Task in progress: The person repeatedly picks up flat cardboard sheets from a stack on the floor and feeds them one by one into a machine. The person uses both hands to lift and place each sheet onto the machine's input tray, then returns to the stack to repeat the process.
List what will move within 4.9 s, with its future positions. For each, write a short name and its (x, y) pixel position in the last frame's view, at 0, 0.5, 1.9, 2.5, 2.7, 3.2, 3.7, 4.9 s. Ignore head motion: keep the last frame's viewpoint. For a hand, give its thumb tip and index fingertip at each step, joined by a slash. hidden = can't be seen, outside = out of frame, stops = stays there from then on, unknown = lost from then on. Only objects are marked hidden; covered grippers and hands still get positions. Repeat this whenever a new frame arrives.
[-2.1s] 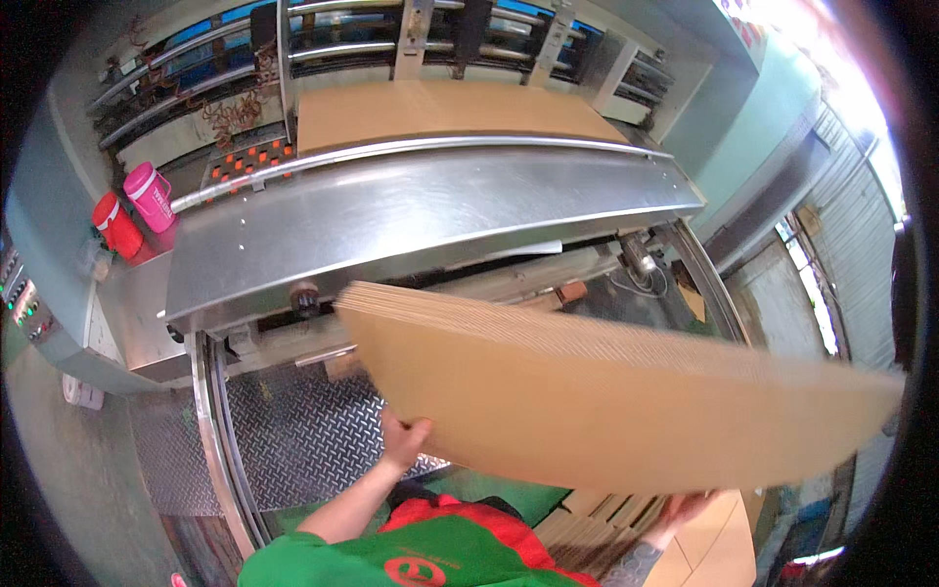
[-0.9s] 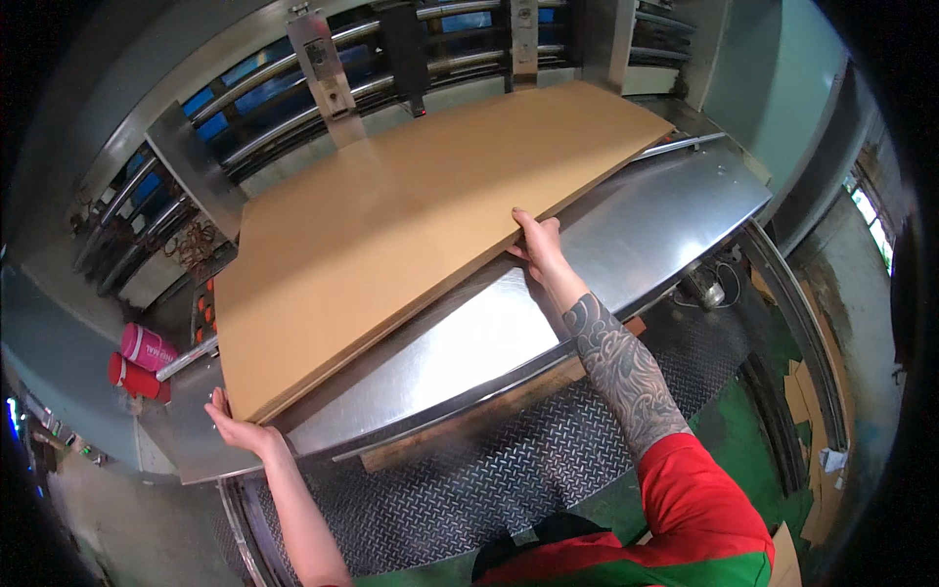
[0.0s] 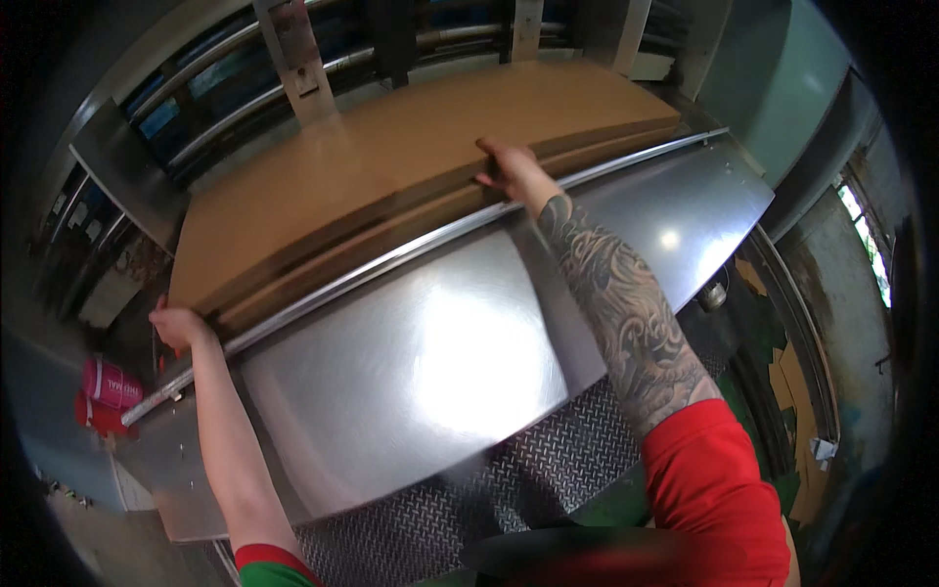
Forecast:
bundle of cardboard sheets: (403, 169) (414, 167) (404, 147) stops
left hand: (153, 313)/(163, 296) (160, 341)/(180, 351) (217, 358)/(198, 338) (313, 448)/(286, 435) (342, 453)/(314, 435) outside outside outside
right hand: (480, 138)/(491, 138) (592, 107)/(603, 137) (588, 147)/(597, 125) (616, 284)/(617, 258) (617, 283)/(620, 258) (542, 523)/(543, 511) (470, 512)/(482, 512) (480, 570)/(488, 565)

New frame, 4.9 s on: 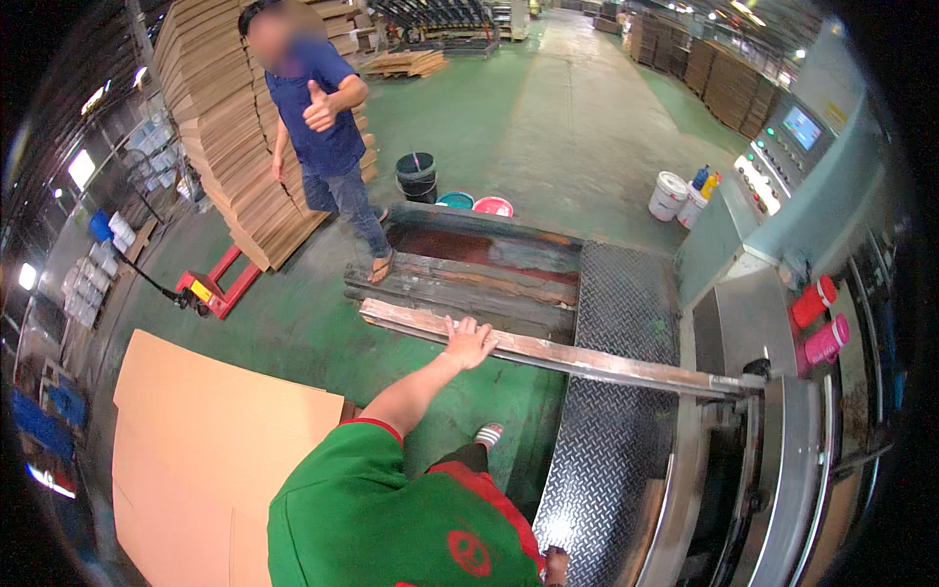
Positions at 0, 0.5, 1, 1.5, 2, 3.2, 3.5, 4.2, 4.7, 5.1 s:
bundle of cardboard sheets: (227, 404) (227, 404) (227, 404) (227, 404) (210, 415) (191, 422) (188, 408) (192, 402) (192, 391) (187, 398)
left hand: (496, 343)/(488, 328) (510, 347)/(499, 335) (501, 344)/(493, 327) (336, 475)/(356, 476) (294, 467)/(313, 460) (269, 503)/(296, 524) (271, 515)/(302, 537) (284, 500)/(305, 528) stops
right hand: (552, 545)/(544, 549) (585, 393)/(586, 384) (529, 351)/(530, 334) (522, 359)/(523, 335) (528, 354)/(533, 330) (324, 391)/(329, 390) (327, 396)/(328, 390) (320, 381)/(328, 382) (323, 388)/(329, 388) (319, 386)/(314, 391)

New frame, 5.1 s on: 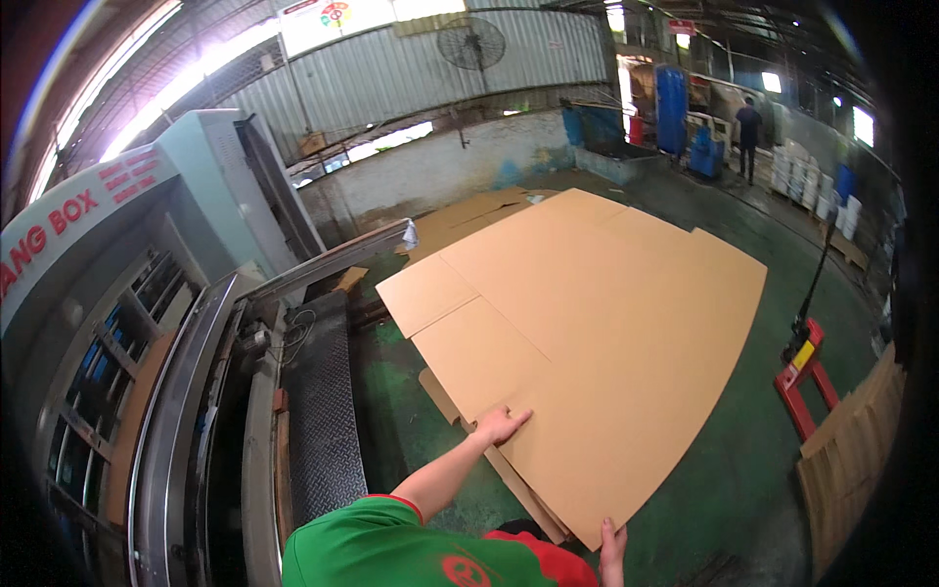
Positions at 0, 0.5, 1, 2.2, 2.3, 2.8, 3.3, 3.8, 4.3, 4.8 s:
bundle of cardboard sheets: (653, 367) (663, 370) (662, 386) (464, 443) (461, 449) (482, 408) (459, 383) (504, 357) (523, 335) (424, 417)
left hand: (530, 412)/(505, 410) (528, 413)/(504, 418) (535, 425)/(506, 419) (406, 488)/(414, 489) (381, 521)/(379, 476) (415, 476)/(383, 446) (399, 472)/(372, 433) (408, 439)/(396, 432) (349, 404)/(336, 386) (263, 498)/(262, 490)
right hand: (607, 521)/(614, 508) (606, 522)/(609, 510) (624, 536)/(621, 528) (418, 451)/(432, 447) (416, 443)/(431, 435) (377, 430)/(403, 396) (419, 381)/(431, 345) (434, 372)/(439, 333) (641, 375)/(639, 379) (610, 388)/(609, 373)

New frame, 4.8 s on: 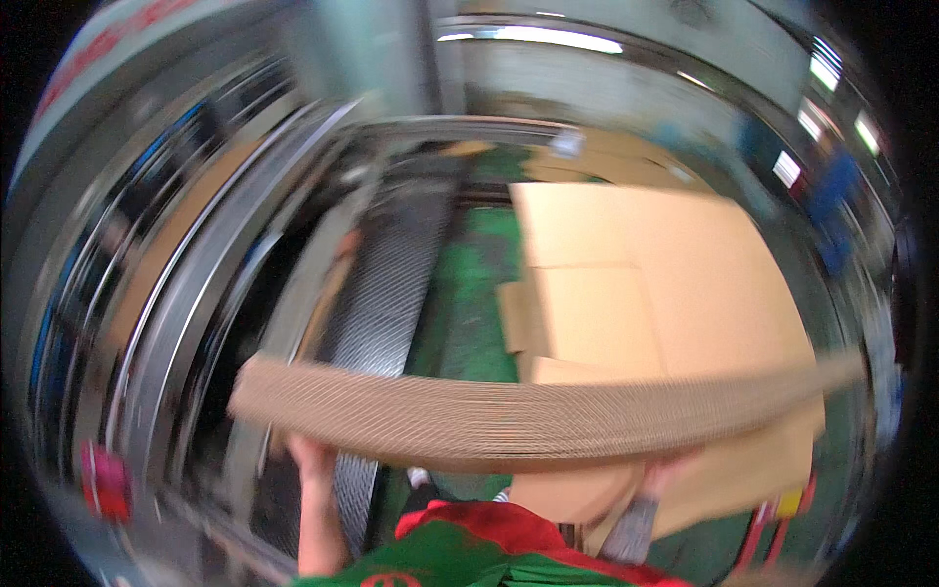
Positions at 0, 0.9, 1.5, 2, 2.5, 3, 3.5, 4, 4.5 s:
bundle of cardboard sheets: (550, 423) (247, 332) (185, 325) (187, 244) (150, 213) (153, 230) (136, 237) (155, 229) (191, 233)
left hand: (303, 412)/(303, 392) (178, 469)/(184, 451) (98, 473)/(105, 471) (48, 451)/(59, 454) (79, 409)/(86, 411) (100, 378)/(111, 367) (84, 342)/(95, 340) (115, 380)/(124, 384) (80, 393)/(88, 395)
right hand: (684, 451)/(690, 434) (441, 214)/(437, 212) (272, 219)/(264, 236) (244, 222)/(235, 245) (180, 143)/(176, 134) (183, 166)/(183, 164) (183, 158)/(188, 161) (183, 157)/(189, 162) (277, 174)/(281, 185)

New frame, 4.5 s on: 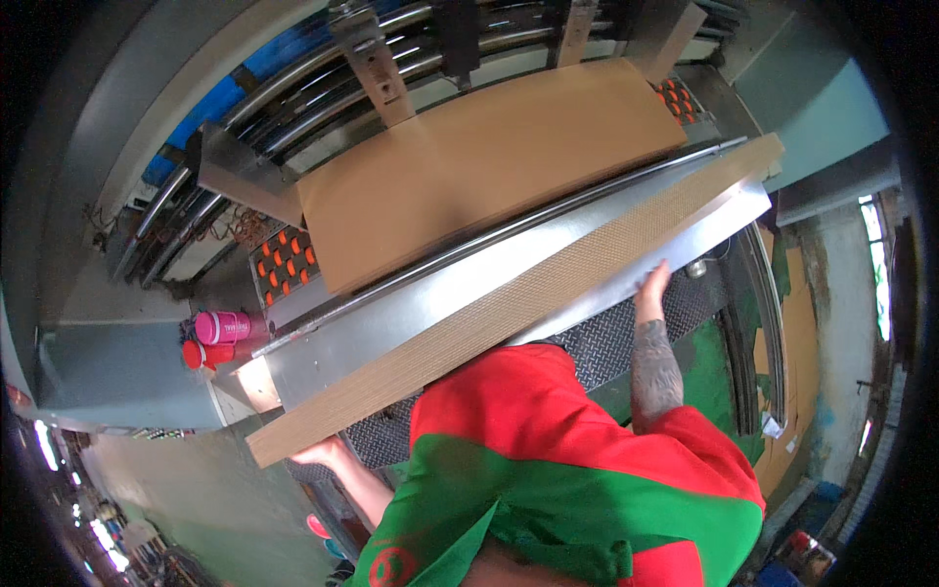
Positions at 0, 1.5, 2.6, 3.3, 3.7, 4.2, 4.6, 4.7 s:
bundle of cardboard sheets: (536, 298) (514, 243) (485, 164) (481, 165) (489, 163) (641, 134) stops
left hand: (275, 447)/(275, 418) (368, 408)/(383, 403) (335, 276)/(349, 284) (333, 266)/(351, 264) (346, 268)/(354, 266) (399, 268)/(404, 268) (469, 397)/(476, 364) (459, 395)/(471, 364)
right hand: (667, 259)/(656, 258) (628, 270)/(606, 293) (589, 169)/(584, 189) (583, 171)/(579, 175) (580, 168)/(577, 172) (552, 227)/(563, 212) (538, 392)/(553, 377) (538, 404)/(549, 389)

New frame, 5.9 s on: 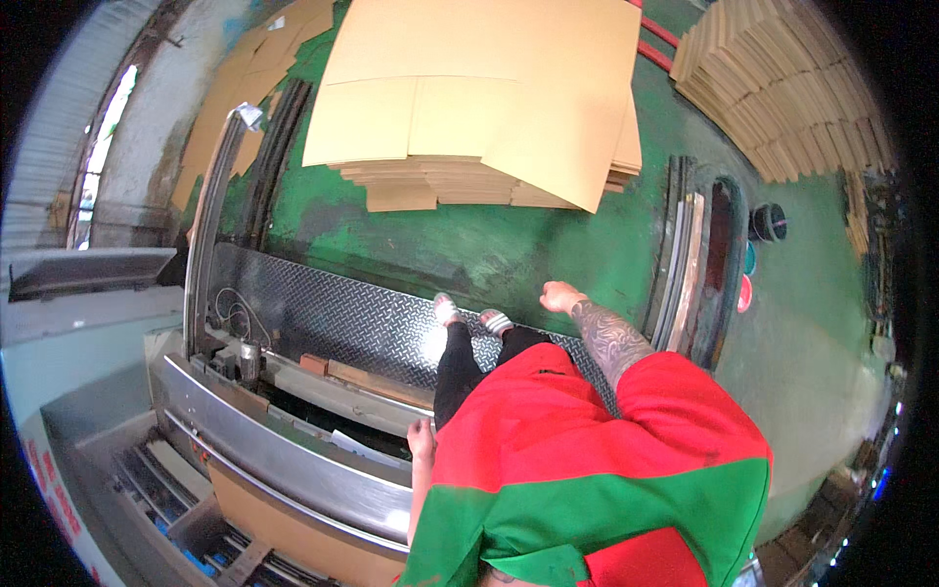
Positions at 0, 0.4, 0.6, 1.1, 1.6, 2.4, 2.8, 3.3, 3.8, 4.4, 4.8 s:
single cardboard sheet: (569, 95) (569, 95) (569, 95) (549, 106) (499, 179) (385, 319) (334, 527) outside (360, 581) (322, 576) (326, 578)
left hand: (428, 416)/(420, 419) (401, 406)/(407, 416) (408, 458)/(404, 466) (405, 410)/(409, 419) (378, 345)/(383, 338) (370, 508)/(371, 497) (462, 574)/(458, 558) (546, 564)/(537, 556) (505, 538)/(519, 535) (504, 555)/(517, 559) (471, 556)/(467, 544)
right hand: (542, 299)/(547, 295) (530, 277)/(533, 283) (582, 219)/(597, 226) (544, 196)/(540, 193) (465, 354)/(462, 363) (500, 252)/(488, 253) (375, 346)/(368, 343) (324, 490)/(328, 489) (324, 482)/(328, 482) (311, 506)/(316, 506) (314, 510)/(319, 505)

